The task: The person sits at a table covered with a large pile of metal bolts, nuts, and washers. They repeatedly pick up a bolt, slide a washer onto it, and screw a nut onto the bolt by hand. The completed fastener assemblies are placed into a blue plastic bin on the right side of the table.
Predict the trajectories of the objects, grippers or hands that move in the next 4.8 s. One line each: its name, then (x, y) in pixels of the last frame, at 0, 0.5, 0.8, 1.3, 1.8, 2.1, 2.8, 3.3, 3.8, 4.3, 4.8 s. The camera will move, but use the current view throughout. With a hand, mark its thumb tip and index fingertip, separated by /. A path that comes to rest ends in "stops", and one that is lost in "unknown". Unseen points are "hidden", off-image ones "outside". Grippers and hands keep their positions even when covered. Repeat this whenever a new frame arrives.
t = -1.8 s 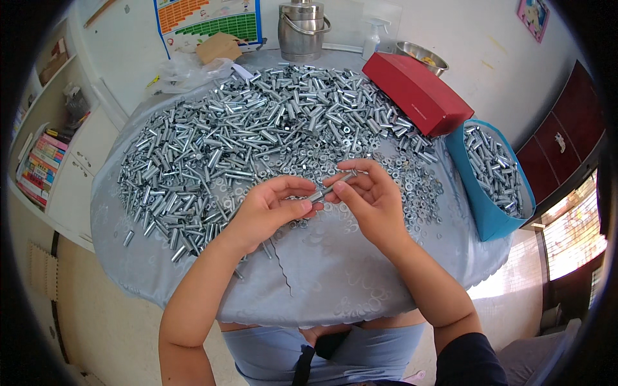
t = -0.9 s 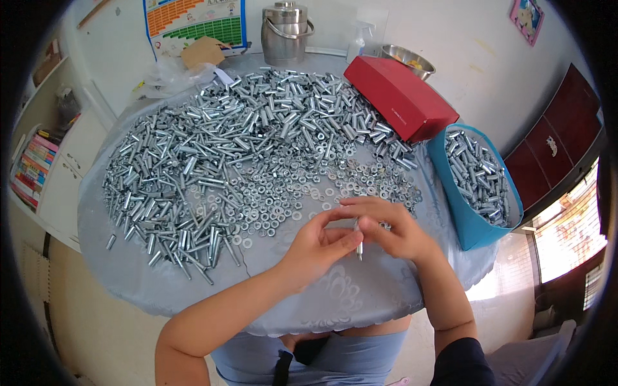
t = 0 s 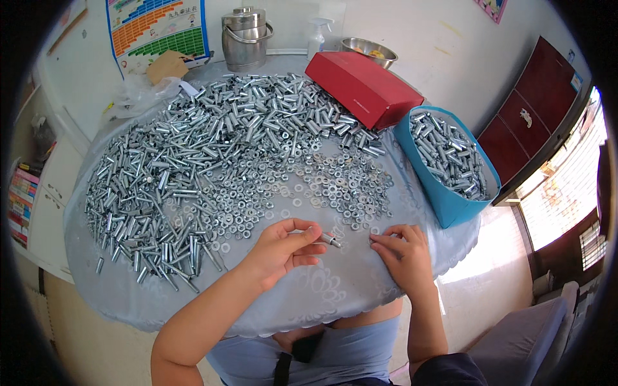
steel bolt with sleeve: (327, 239) (330, 242) (329, 241) (328, 244) (325, 238) (325, 239) (330, 243) (312, 245) (309, 239) (312, 242) (318, 253)
small metal washer: (374, 235) (369, 250) (347, 255) (337, 250) (339, 246) (337, 245) (336, 245) (317, 244) (312, 238) (315, 242) (321, 253)
flat metal washer: hidden hidden hidden hidden hidden hidden hidden hidden hidden (380, 235) (331, 253)
left hand: (316, 228)/(318, 230) (321, 233)/(318, 235) (318, 232)/(318, 233) (319, 236)/(318, 236) (315, 229)/(313, 230) (315, 230)/(313, 232) (321, 231)/(320, 240) (311, 217)/(311, 255) (307, 219)/(297, 251) (312, 221)/(301, 251) (319, 233)/(314, 264)
right hand: (378, 249)/(379, 239) (374, 254)/(372, 248) (354, 260)/(356, 251) (340, 258)/(343, 249) (346, 250)/(349, 243) (343, 250)/(346, 241) (341, 252)/(343, 241) (323, 250)/(327, 239) (402, 232)/(407, 224) (384, 239)/(387, 234) (334, 255)/(336, 248)

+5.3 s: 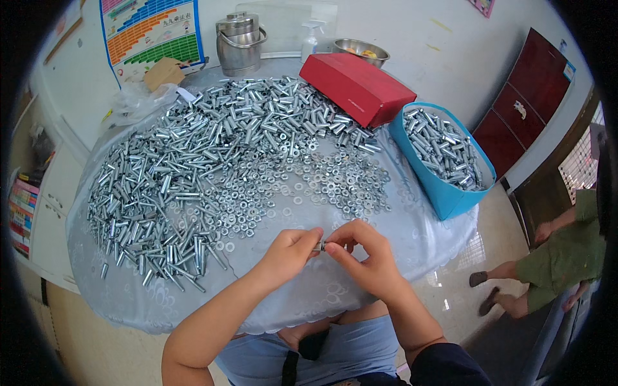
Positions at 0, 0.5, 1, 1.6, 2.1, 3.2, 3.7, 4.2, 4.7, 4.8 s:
steel bolt with sleeve: (318, 246) (321, 246) (320, 245) (318, 245) (293, 220) (295, 224) stops
steel hex nut: hidden hidden (350, 226) (329, 246) (300, 219) (303, 224) (300, 224) (306, 222) stops
left hand: (320, 228)/(319, 257) (320, 228)/(315, 256) (321, 226)/(313, 253) (315, 225)/(311, 254) (287, 205)/(283, 226) (286, 208)/(281, 230) (291, 209)/(287, 227) (292, 207)/(289, 226) (297, 209)/(291, 227) (297, 208)/(291, 227)
right hand: (329, 250)/(333, 242) (365, 225)/(365, 215) (356, 230)/(357, 221) (328, 254)/(329, 239) (301, 234)/(313, 231) (299, 226)/(311, 232) (302, 231)/(313, 238) (300, 229)/(305, 227) (302, 228)/(311, 232) (301, 226)/(311, 231)

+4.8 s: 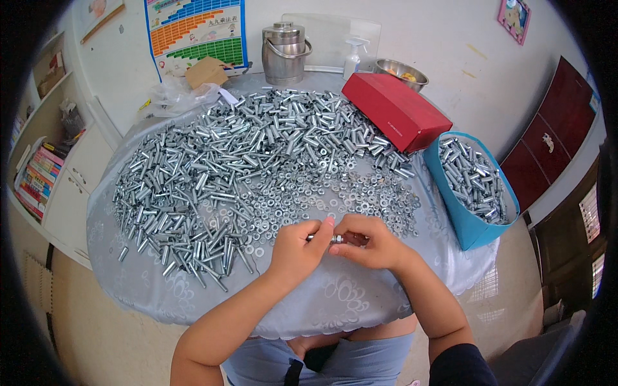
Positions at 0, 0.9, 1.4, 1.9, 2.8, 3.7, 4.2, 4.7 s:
left hand: (332, 223)/(323, 241) (324, 225)/(316, 248) (329, 227)/(320, 247) (329, 227)/(321, 248) (318, 223)/(311, 252) (328, 236)/(318, 249) (307, 212)/(317, 246) (273, 183)/(292, 221)
right hand: (334, 241)/(342, 247) (330, 251)/(335, 245) (331, 247)/(338, 257) (331, 243)/(340, 261) (332, 243)/(336, 250) (336, 228)/(354, 250) (467, 157)/(433, 156) (421, 163)/(416, 173)

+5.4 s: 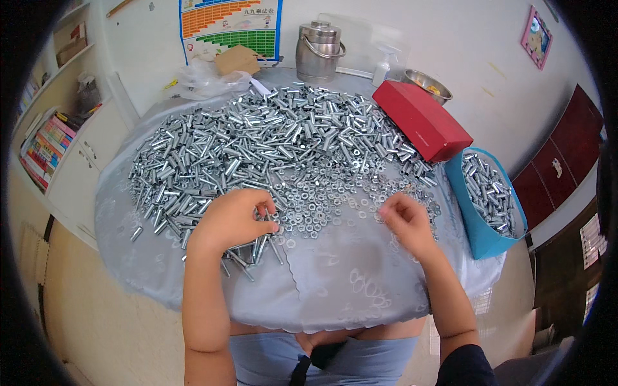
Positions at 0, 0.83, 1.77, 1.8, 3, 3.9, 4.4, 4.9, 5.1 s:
steel bolt: (276, 251) (276, 251) (293, 266) (293, 267) (298, 267) (348, 203) (360, 185) (356, 196) (345, 212)
steel sleeve tube: hidden hidden hidden hidden (204, 196) (319, 177) (330, 189) (353, 202) (345, 205)
left hand: (272, 225)/(264, 215) (244, 168)/(238, 169) (255, 187)/(248, 189) (255, 188)/(247, 190) (203, 200)/(198, 196) (316, 176)/(316, 161) (326, 191)/(328, 187) (344, 208)/(349, 209) (341, 204)/(347, 200)
right hand: (377, 216)/(379, 216) (293, 272)/(287, 265) (299, 280)/(315, 273) (299, 279)/(316, 273) (303, 276)/(311, 267) (349, 196)/(353, 184) (366, 183)/(367, 174) (369, 182)/(350, 174) (360, 188)/(337, 186)

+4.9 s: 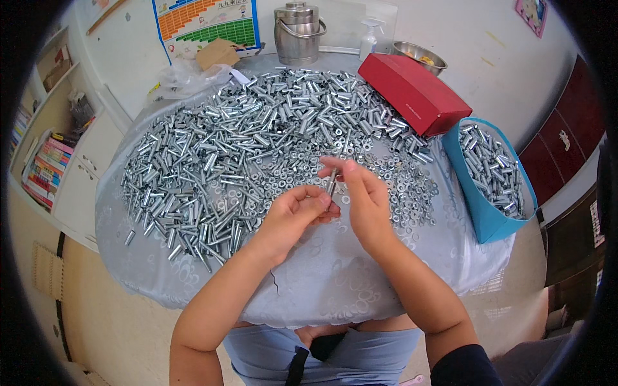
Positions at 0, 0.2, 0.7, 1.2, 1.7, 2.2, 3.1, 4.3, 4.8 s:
steel bolt: (333, 180) (321, 199) (320, 209) (316, 228) (309, 228) (320, 222) (320, 224) (331, 227) (332, 221)
steel sleeve tube: (331, 187) (322, 191) (320, 203) (317, 224) (312, 223) (320, 218) (319, 220) (329, 223) (329, 218)
small metal washer: hidden hidden hidden hidden hidden hidden hidden (400, 242) (338, 226)
left hand: (323, 195)/(330, 195) (318, 190)/(327, 185) (314, 190)/(325, 184) (326, 198)/(336, 212) (322, 201)/(331, 215) (318, 196)/(330, 211) (318, 197)/(329, 213) (328, 202)/(337, 217) (323, 197)/(332, 211)
right hand: (344, 165)/(325, 156) (334, 172)/(311, 170) (334, 171)/(312, 175) (384, 192)/(378, 185) (381, 205)/(377, 198) (382, 210)/(376, 200) (378, 211)/(371, 199) (404, 247)/(408, 239) (344, 228)/(343, 220)

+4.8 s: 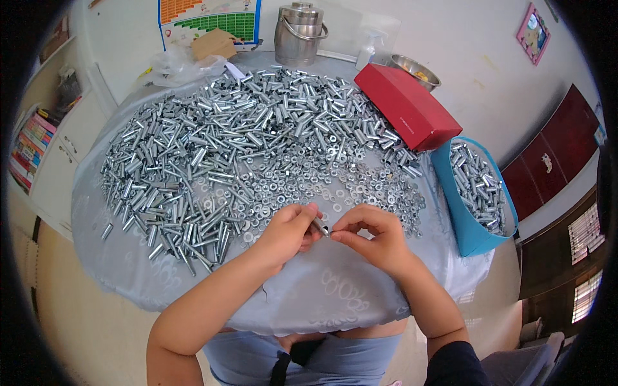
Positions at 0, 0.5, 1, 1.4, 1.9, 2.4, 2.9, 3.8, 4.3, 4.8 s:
steel sleeve tube: (319, 225) (321, 229) (322, 226) (324, 227) (326, 228) (326, 235) (313, 227) (310, 224) (321, 231) (324, 233)
small metal washer: (330, 234) (332, 238) (332, 235) (336, 230) (342, 230) (339, 232) (323, 225) (322, 222) (332, 230) (334, 232)
flat metal washer: hidden hidden hidden hidden hidden hidden hidden (354, 212) (346, 230) (348, 232)
left hand: (315, 204)/(321, 218) (317, 206)/(322, 220) (317, 205)/(322, 219) (319, 208)/(325, 226) (319, 209)/(326, 229) (323, 202)/(327, 237) (302, 192)/(294, 239) (304, 191)/(291, 237) (320, 204)/(301, 240) (324, 209)/(304, 241)
right hand: (336, 237)/(335, 228) (336, 243)/(335, 232) (337, 236)/(338, 226) (340, 231)/(340, 220) (344, 234)/(345, 223) (343, 236)/(348, 228) (375, 207)/(378, 204) (359, 220)/(356, 211) (350, 233)/(345, 222) (352, 235)/(346, 224)

